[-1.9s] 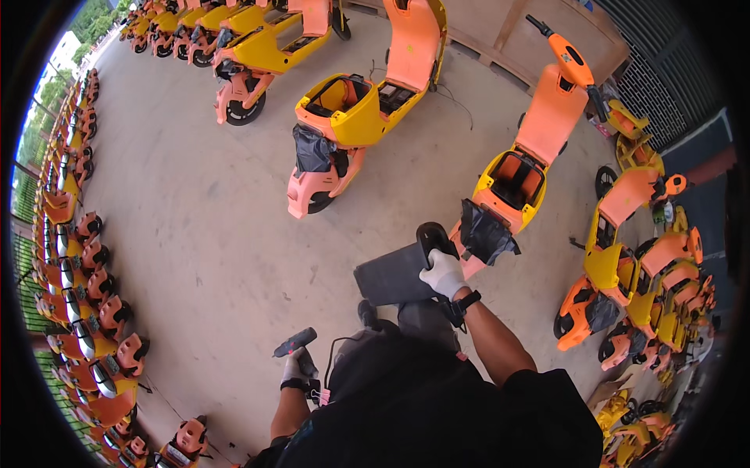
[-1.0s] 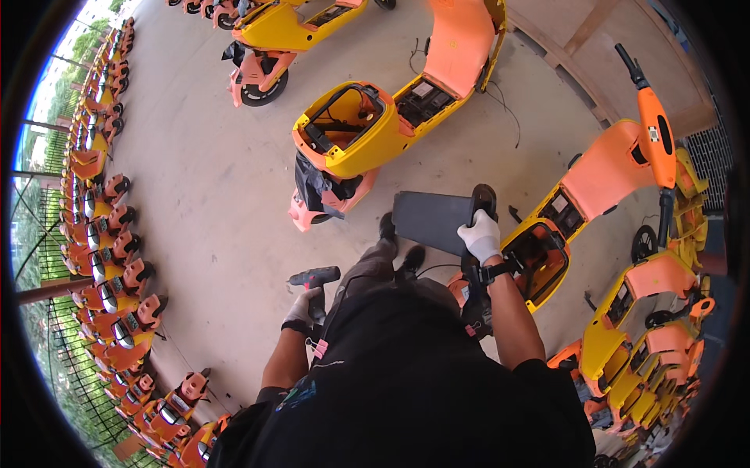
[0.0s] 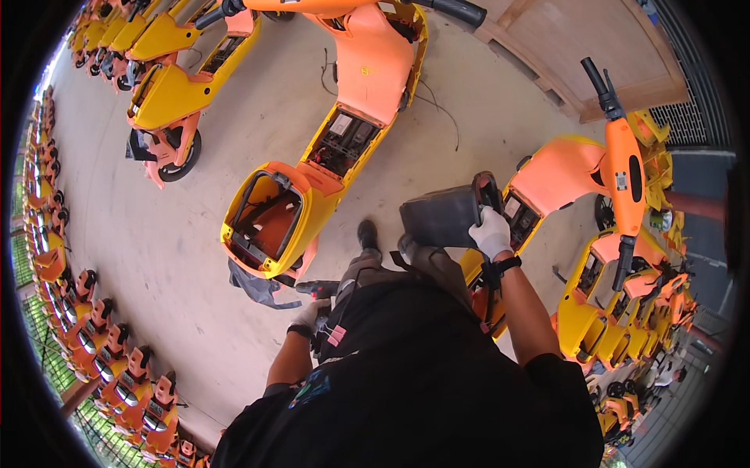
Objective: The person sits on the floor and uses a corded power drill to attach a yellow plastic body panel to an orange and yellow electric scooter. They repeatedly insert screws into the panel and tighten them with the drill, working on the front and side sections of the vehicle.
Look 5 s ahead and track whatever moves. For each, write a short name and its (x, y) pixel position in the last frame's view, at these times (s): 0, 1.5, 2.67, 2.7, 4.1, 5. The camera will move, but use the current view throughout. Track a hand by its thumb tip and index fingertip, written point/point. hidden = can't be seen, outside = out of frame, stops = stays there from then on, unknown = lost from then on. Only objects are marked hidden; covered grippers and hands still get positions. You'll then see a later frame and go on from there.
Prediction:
blue power drill: (319, 290) (386, 170) (422, 135) (423, 130) (469, 60) (516, 72)
black plastic storage bin: (449, 216) (489, 120) (443, 20) (444, 19) (429, 2) (464, 11)
left hand: (329, 300)/(330, 304) (393, 182)/(397, 188) (435, 136)/(440, 142) (436, 131)/(441, 137) (472, 49)/(479, 54) (512, 60)/(513, 63)
right hand: (475, 224)/(482, 218) (490, 118)/(491, 116) (462, 6)/(459, 3) (461, 6)/(459, 3) outside outside

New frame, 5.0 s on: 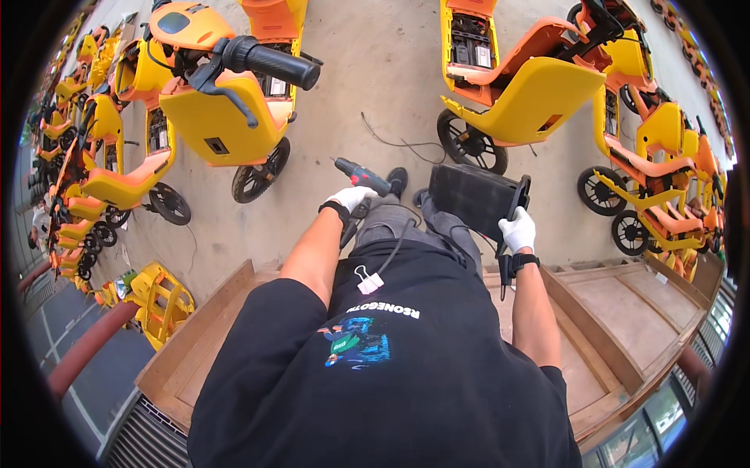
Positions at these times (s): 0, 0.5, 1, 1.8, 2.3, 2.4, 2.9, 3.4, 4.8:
blue power drill: (364, 181) (344, 221) (345, 177) (335, 150) (347, 147) (353, 137) (359, 129) (400, 92) (460, 111)
black plastic storage bin: (476, 200) (464, 195) (470, 183) (400, 165) (376, 198) (374, 195) (385, 187) (394, 174) (394, 174)
left hand: (378, 191)/(373, 198) (353, 225)/(346, 235) (347, 191)/(341, 199) (332, 165)/(332, 175) (344, 162)/(342, 172) (349, 156)/(346, 165) (352, 144)/(354, 150) (390, 109)/(394, 112) (406, 135)/(412, 138)
right hand: (505, 220)/(511, 217) (478, 208)/(484, 203) (466, 197)/(471, 189) (399, 192)/(402, 195) (383, 200)/(380, 205) (391, 188)/(385, 196) (411, 176)/(419, 181) (463, 126)/(467, 125) (442, 118)/(448, 117)

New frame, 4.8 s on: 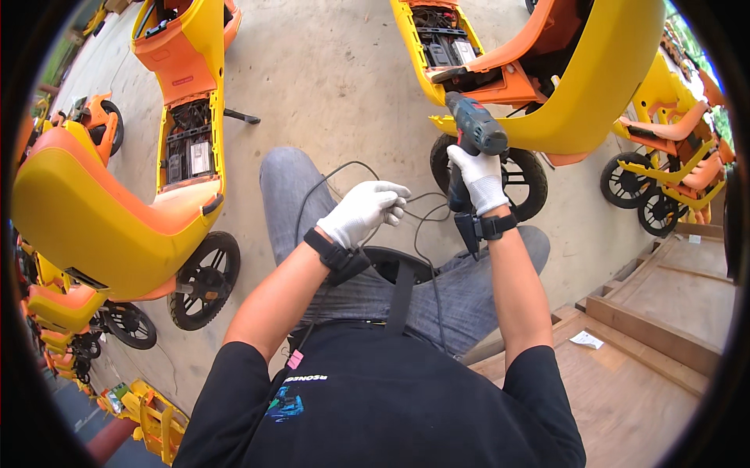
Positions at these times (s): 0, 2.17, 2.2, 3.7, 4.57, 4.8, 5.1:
blue power drill: (475, 126) (494, 159) (494, 160) (491, 155) (487, 162) (484, 170) (472, 174)
left hand: (397, 193)/(408, 195) (431, 112)/(433, 115) (432, 112)/(433, 114) (430, 100)/(434, 108) (431, 103)/(429, 114) stops
right hand: (449, 147)/(456, 144) (472, 172)/(477, 169) (471, 173)/(476, 170) (475, 170)/(466, 162) (466, 178)/(466, 168) (462, 183)/(465, 178) (456, 187)/(461, 170)

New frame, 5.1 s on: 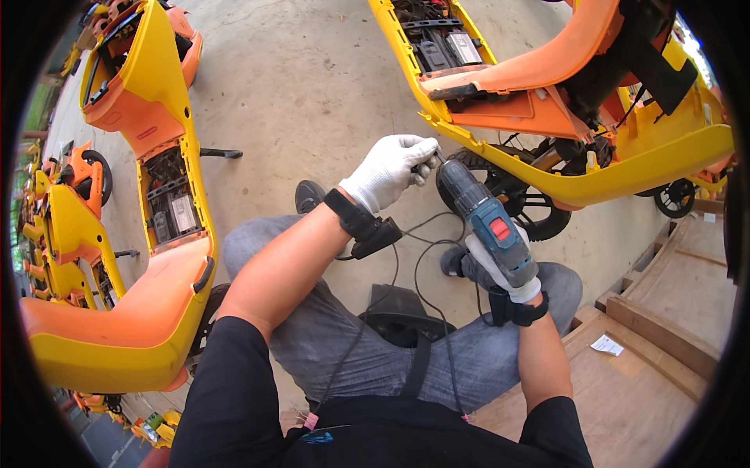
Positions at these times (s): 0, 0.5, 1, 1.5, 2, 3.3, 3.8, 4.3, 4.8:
blue power drill: (490, 225) (503, 210) (499, 214) (501, 211) (501, 211) (499, 212) (491, 212) (442, 215) (428, 206)
yellow front body panel: (645, 170) (645, 170) (645, 170) (645, 170) (645, 170) (645, 170) (645, 170) (637, 154) (608, 105)
left hand: (434, 142)/(437, 153) (437, 138)/(440, 151) (432, 135)/(440, 149) (432, 132)/(442, 145) (432, 137)/(435, 145) (422, 132)/(429, 141) (436, 135)/(441, 149) (516, 171)/(516, 156) (496, 166)/(492, 156)
right hand: (470, 242)/(476, 222) (486, 241)/(474, 221) (472, 239)/(470, 217) (476, 238)/(471, 217) (476, 234)/(471, 217) (474, 235)/(468, 218) (468, 230)/(469, 224) (427, 233)/(428, 223) (427, 229)/(421, 225)

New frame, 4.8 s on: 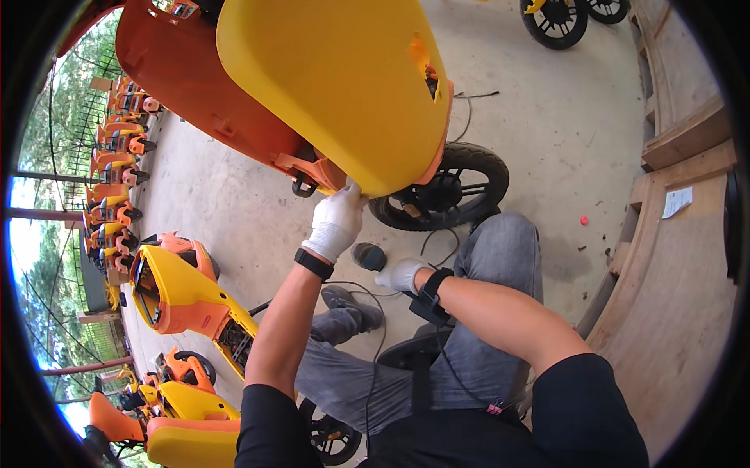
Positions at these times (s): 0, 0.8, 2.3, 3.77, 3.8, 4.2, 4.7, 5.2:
blue power drill: (370, 257) (386, 249) (379, 226) (377, 240) (377, 240) (383, 247) (373, 241) (312, 242)
yellow front body panel: (340, 88) (449, 89) (418, 118) stops
handful of small black screws: hidden hidden (318, 256) (318, 256) (318, 256) (321, 258) (322, 251) (273, 249)
left hand: (363, 202)/(356, 197) (439, 52)/(438, 66) (312, 237)/(319, 235) (314, 235)/(320, 241) (314, 235)/(320, 242) (317, 235)/(324, 242) (315, 231)/(323, 236) (255, 234)/(263, 233)
right hand: (378, 274)/(381, 272) (379, 267)/(378, 259) (376, 255)/(375, 247) (373, 270)/(371, 257) (373, 270)/(370, 258) (382, 273)/(380, 261) (367, 271)/(366, 261) (317, 271)/(316, 257)

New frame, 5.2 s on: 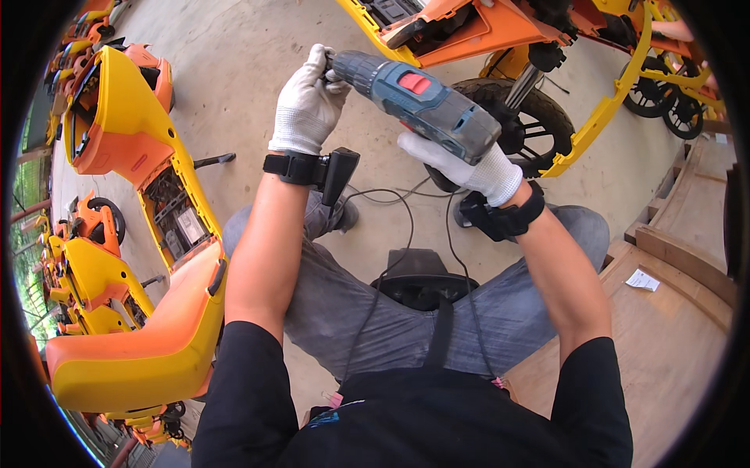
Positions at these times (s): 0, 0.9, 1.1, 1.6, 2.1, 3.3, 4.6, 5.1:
blue power drill: (420, 103) (431, 140) (442, 139) (432, 117) (427, 113) (423, 115) stops
handful of small black screws: (326, 80) (363, 101) (362, 102) (357, 99) (353, 93) (355, 98) (357, 101) hidden
left hand: (313, 48)/(328, 52) (371, 74)/(381, 80) (369, 78)/(380, 81) (360, 79)/(372, 82) (351, 75)/(366, 78) (353, 81)/(368, 82) (354, 90)/(362, 83) (352, 83)/(364, 82)
right hand: (405, 143)/(406, 124) (419, 151)/(403, 138) (426, 141)/(415, 131) (414, 115)/(406, 108) (406, 110)/(400, 105) (401, 105)/(396, 101) (387, 107)/(390, 109) (389, 107)/(389, 107)

